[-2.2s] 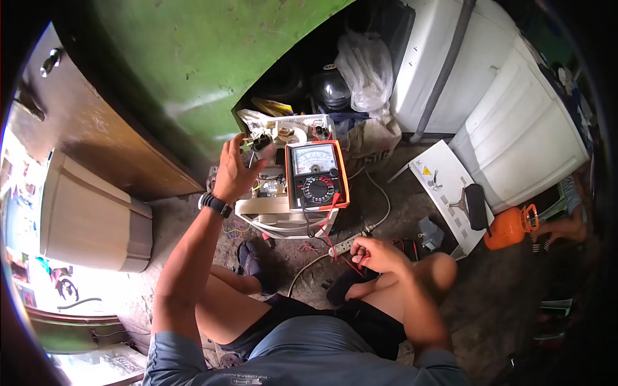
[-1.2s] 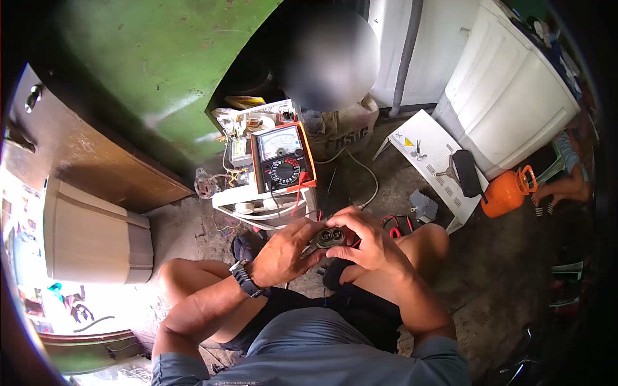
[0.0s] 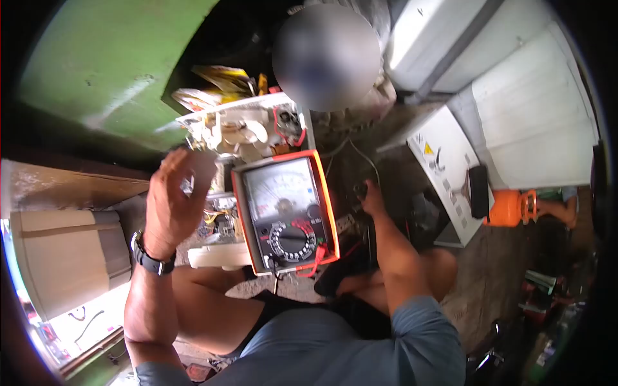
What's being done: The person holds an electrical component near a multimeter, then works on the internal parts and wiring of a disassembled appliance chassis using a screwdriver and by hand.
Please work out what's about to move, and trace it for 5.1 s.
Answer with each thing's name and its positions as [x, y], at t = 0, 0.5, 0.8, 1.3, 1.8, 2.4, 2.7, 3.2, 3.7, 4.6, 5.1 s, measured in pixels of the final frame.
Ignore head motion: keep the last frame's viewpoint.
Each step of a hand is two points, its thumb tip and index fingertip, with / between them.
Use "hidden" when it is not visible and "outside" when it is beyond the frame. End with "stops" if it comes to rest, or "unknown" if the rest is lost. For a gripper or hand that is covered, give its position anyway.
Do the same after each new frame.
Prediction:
orange analog multimeter: [286, 212] [286, 212] [286, 212] [286, 212] [286, 212] [348, 257] [474, 200] [469, 176] [461, 172] hidden hidden
blue and black screwdriver: hidden [370, 249] [368, 250] [369, 239] [369, 220] hidden hidden hidden hidden [310, 165] [280, 160]
left hand: [208, 171]/[207, 162] [207, 189]/[211, 177] [201, 207]/[202, 195] [209, 188]/[213, 177] [255, 177]/[251, 153] [335, 239]/[321, 193] [320, 172]/[312, 137] [263, 126]/[269, 104] [274, 131]/[270, 117] [264, 131]/[278, 104] [259, 127]/[281, 105]
right hand: [358, 195]/[364, 181] [372, 229]/[374, 230] [370, 248]/[373, 247] [312, 205]/[326, 199] [373, 218]/[375, 197] [376, 279]/[405, 213] [486, 223]/[505, 201] [475, 189]/[488, 178] [471, 166]/[484, 157] [349, 184]/[338, 147] [311, 185]/[306, 151]

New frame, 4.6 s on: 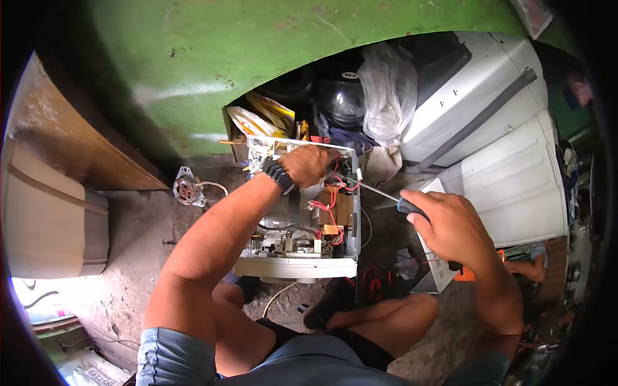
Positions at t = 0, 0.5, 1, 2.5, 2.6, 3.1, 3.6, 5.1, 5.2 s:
blue and black screwdriver: [398, 202] [374, 196] [365, 209] [387, 153] [384, 148] [375, 127] [363, 123] [348, 116] [347, 115]
left hand: [325, 171]/[338, 153] [316, 167]/[335, 154] [323, 168]/[335, 158] [335, 169]/[326, 165] [337, 169]/[331, 163] [344, 168]/[334, 160] [344, 167]/[331, 166] [345, 158]/[333, 154] [345, 157]/[335, 155]
right hand: [415, 216]/[410, 195] [388, 215]/[385, 194] [381, 233]/[375, 204] [402, 155]/[389, 143] [399, 147]/[388, 138] [379, 125]/[384, 116] [368, 118]/[371, 109] [326, 69]/[338, 78] [326, 68]/[340, 77]

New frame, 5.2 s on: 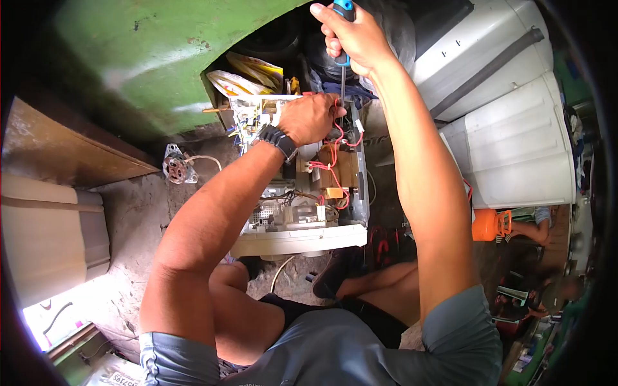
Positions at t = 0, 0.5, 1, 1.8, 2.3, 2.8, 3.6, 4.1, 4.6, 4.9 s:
blue and black screwdriver: [343, 60] [340, 59] [342, 60] [341, 60] [346, 71] [371, 95] [354, 146] [367, 138] [386, 121] [385, 122]
left hand: [343, 110]/[332, 109] [344, 109]/[329, 109] [347, 109]/[331, 111] [345, 111]/[330, 111] [346, 118]/[332, 113] [343, 131]/[337, 120] [323, 127]/[328, 115] stops
right hand: [312, 8]/[330, 17] [307, 7]/[317, 18] [312, 7]/[327, 17] [308, 11]/[325, 18] [316, 21]/[338, 26] [356, 60]/[374, 65] [319, 143]/[345, 126] [385, 116]/[406, 108] [419, 90]/[426, 91] [418, 99]/[420, 101]

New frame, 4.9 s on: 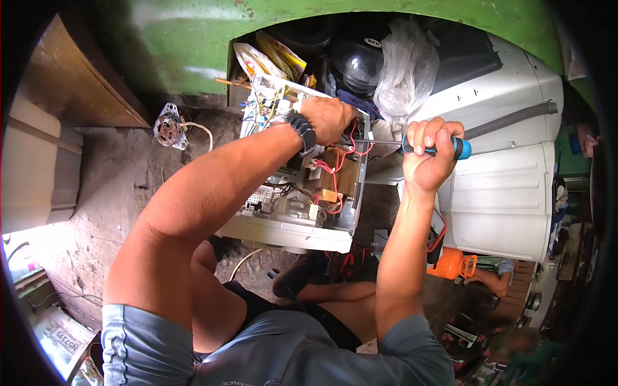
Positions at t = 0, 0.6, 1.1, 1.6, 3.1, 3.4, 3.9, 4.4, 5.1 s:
blue and black screwdriver: [406, 144] [406, 142] [415, 137] [418, 131] [361, 131] [364, 131] [373, 141] [384, 141] [384, 139]
left hand: [334, 128]/[341, 121] [337, 127]/[346, 121] [337, 127]/[348, 120] [343, 138]/[351, 123] [342, 132]/[341, 122] [344, 130]/[344, 123] [345, 132]/[341, 127] [341, 130]/[337, 125] [340, 129]/[343, 124]
right hand: [442, 133]/[442, 135] [446, 127]/[442, 131] [456, 121]/[449, 127] [429, 105]/[431, 114] [354, 135]/[361, 121] [350, 140]/[358, 125] [359, 145]/[361, 136] [365, 131]/[372, 128] [364, 132]/[373, 129]

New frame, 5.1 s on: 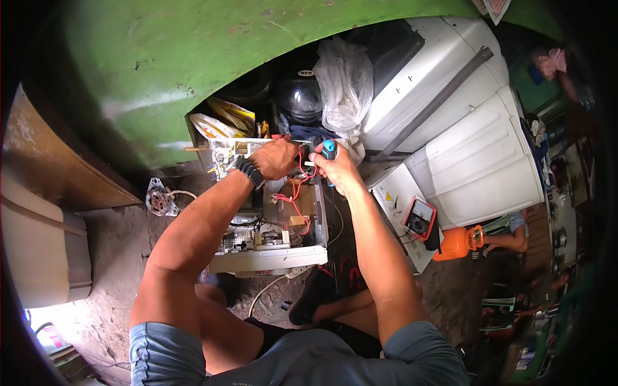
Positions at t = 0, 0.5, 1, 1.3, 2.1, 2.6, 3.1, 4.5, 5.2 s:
blue and black screwdriver: [329, 157] [356, 152] [337, 106] [332, 100] [326, 104] [331, 113] [311, 157] [332, 156] [340, 152]
left hand: [291, 162]/[293, 157] [293, 165]/[297, 150] [290, 165]/[283, 164] [288, 171]/[289, 159] [288, 170]/[294, 154] [285, 162]/[293, 148] [289, 164]/[296, 157] [290, 161]/[290, 158] [290, 161]/[289, 160]
right hand: [310, 158]/[318, 152] [351, 121]/[354, 120] [341, 65]/[343, 69] [333, 64]/[334, 66] [328, 68]/[329, 71] [340, 73]/[341, 75] [326, 133]/[330, 129] [360, 132]/[360, 136] [369, 121]/[367, 128]

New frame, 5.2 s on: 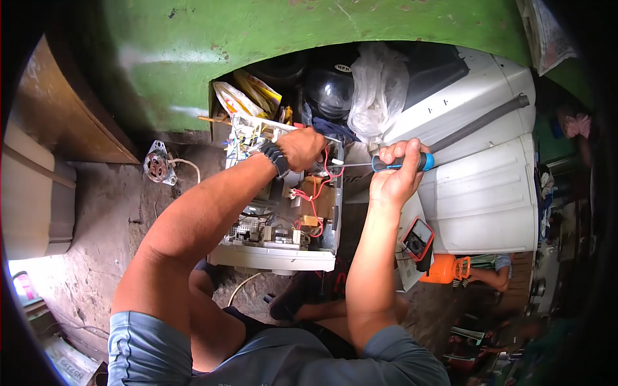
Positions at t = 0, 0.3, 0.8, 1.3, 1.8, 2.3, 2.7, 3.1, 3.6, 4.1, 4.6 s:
blue and black screwdriver: [379, 164] [371, 166] [362, 158] [346, 150] [330, 148] [375, 131] [371, 150] [345, 143] [356, 163] [358, 149] [408, 134]
right hand: [417, 141]/[411, 147] [401, 149]/[402, 154] [368, 139]/[378, 142] [337, 125]/[351, 128] [321, 123]/[330, 121] [388, 95]/[404, 79] [383, 114]/[423, 103] [327, 126]/[353, 110] [336, 163]/[358, 149] [335, 143]/[354, 130] [381, 116]/[398, 106]

